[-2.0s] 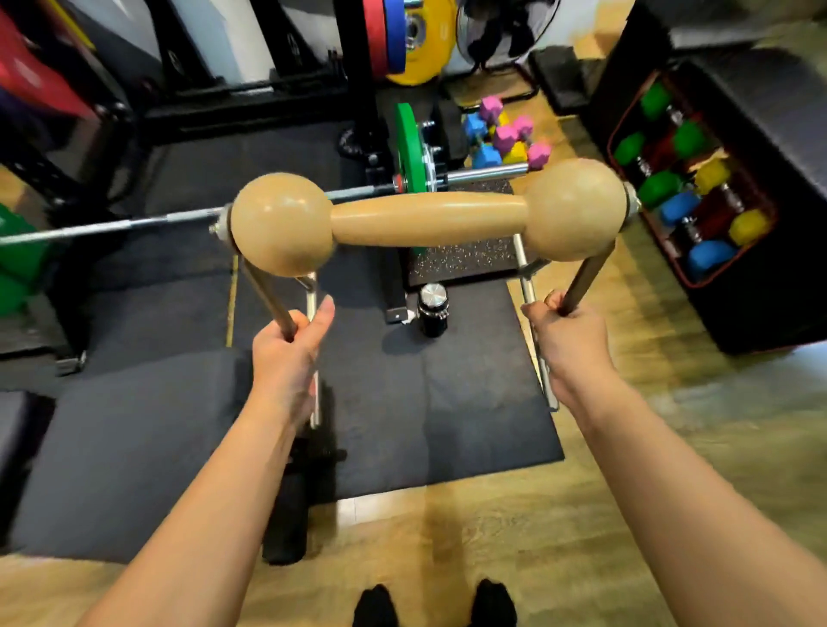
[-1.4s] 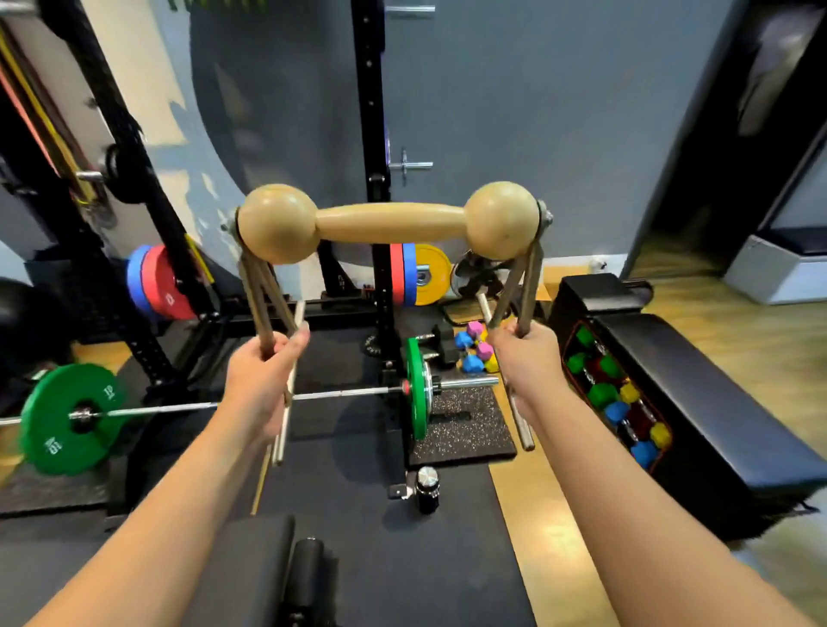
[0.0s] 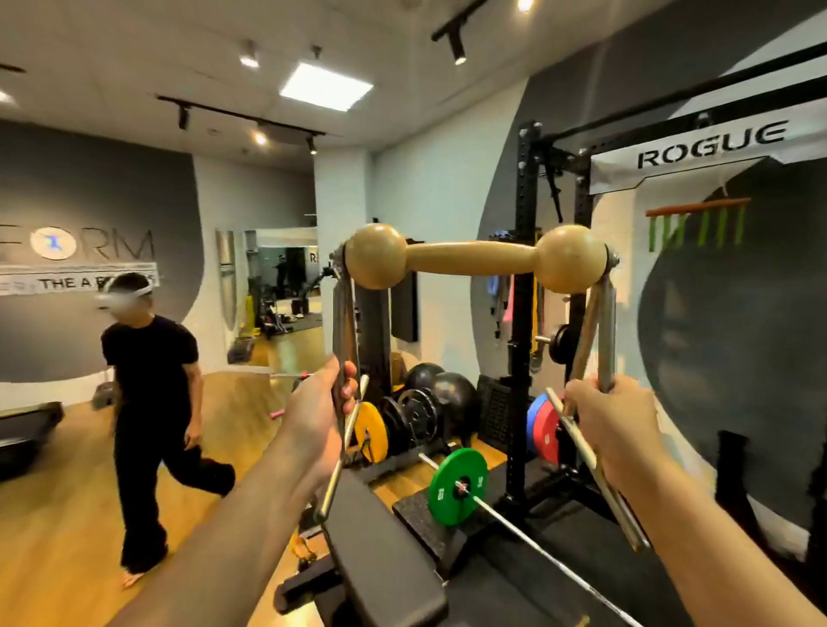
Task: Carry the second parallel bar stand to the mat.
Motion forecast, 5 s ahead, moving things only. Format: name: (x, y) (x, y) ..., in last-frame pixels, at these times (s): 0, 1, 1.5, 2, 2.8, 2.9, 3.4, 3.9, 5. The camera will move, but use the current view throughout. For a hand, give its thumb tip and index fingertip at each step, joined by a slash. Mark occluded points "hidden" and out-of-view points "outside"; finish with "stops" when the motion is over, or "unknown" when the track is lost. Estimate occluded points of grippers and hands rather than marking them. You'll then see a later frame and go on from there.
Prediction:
parallel bar stand with wooden handle and metal legs: (472, 257) (219, 279) (206, 266) (175, 264) (178, 258) (177, 259) (161, 261) (157, 263) (152, 264)
left hand: (327, 357)/(350, 374) (122, 344)/(142, 353) (136, 314)/(151, 322) (118, 300)/(130, 307) (139, 283)/(148, 289) (140, 283)/(148, 288) (129, 282)/(136, 286) stops
right hand: (566, 394)/(576, 409) (289, 346)/(289, 351) (262, 318)/(266, 319) (220, 305)/(224, 305) (210, 288)/(213, 289) (208, 288)/(210, 289) (189, 286)/(190, 287) (182, 285)/(183, 286) (172, 282)/(173, 284)

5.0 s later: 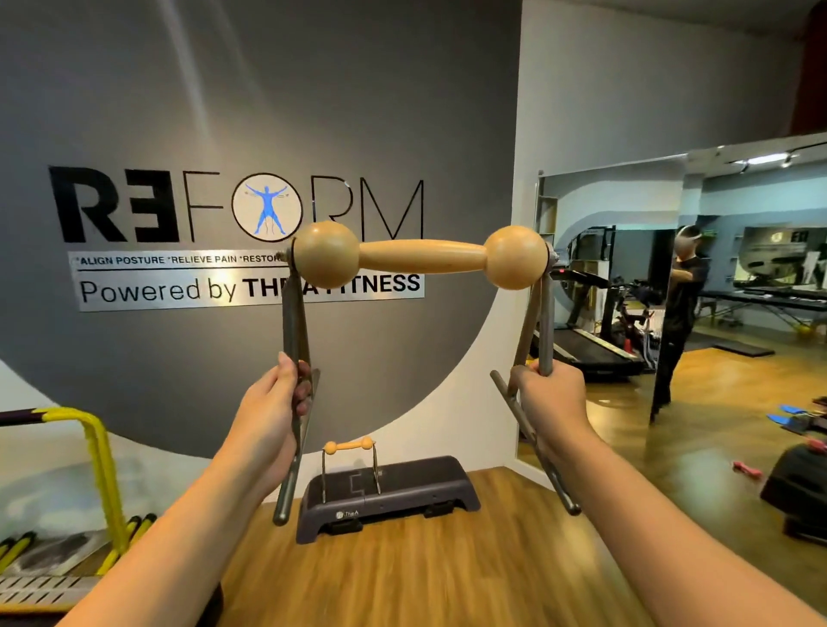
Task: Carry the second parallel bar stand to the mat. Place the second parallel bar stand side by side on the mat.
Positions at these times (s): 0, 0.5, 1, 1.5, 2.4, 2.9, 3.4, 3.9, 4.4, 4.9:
parallel bar stand with wooden handle and metal legs: (423, 256) (429, 266) (421, 282) (422, 305) (423, 364) (426, 410) (425, 428) (424, 437) stops
left hand: (288, 355)/(316, 371) (360, 320)/(373, 331) (370, 315)/(381, 323) (383, 329)/(390, 332) (394, 387)/(398, 386) (400, 431)/(401, 430) (401, 447)/(402, 447) (399, 458)/(402, 457) (399, 461)/(403, 460) (392, 455)/(394, 458)
right hand: (511, 373)/(515, 384) (480, 328)/(483, 334) (459, 324)/(460, 330) (452, 335)/(454, 339) (447, 389)/(449, 387) (449, 431)/(450, 433) (447, 449)/(449, 451) (447, 457)/(450, 459) stops

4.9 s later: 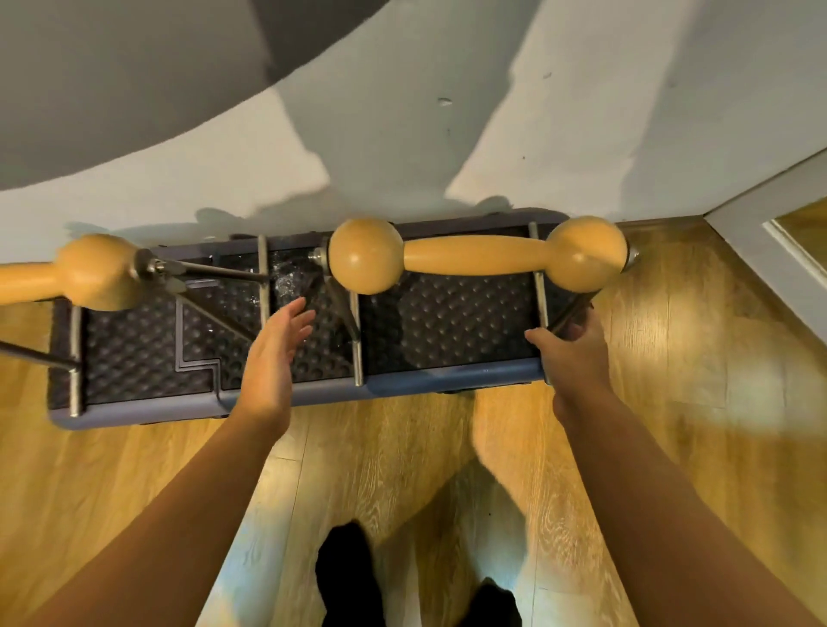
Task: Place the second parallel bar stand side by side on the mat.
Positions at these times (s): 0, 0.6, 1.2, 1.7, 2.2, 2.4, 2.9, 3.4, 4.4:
parallel bar stand with wooden handle and metal legs: (474, 256) (474, 256) (474, 256) (474, 256) (470, 258) (469, 258) (429, 254) (406, 259) (401, 260)
parallel bar stand with wooden handle and metal legs: (15, 283) (15, 283) (15, 283) (15, 283) (22, 291) (14, 289) (41, 277) (88, 290) (84, 289)
left hand: (289, 309)/(309, 298) outside/(61, 340) outside (39, 323)/(22, 193) (85, 316)/(98, 289) (85, 313)/(62, 298) (113, 303)/(95, 289) (150, 310)/(138, 298) (148, 303)/(132, 293)
right hand: (529, 331)/(563, 306) (434, 324)/(471, 234) (370, 302)/(381, 123) (386, 322)/(391, 189) (447, 289)/(438, 275) (450, 289)/(440, 278) (405, 287)/(399, 279) (386, 291)/(377, 281) (379, 281)/(379, 274)

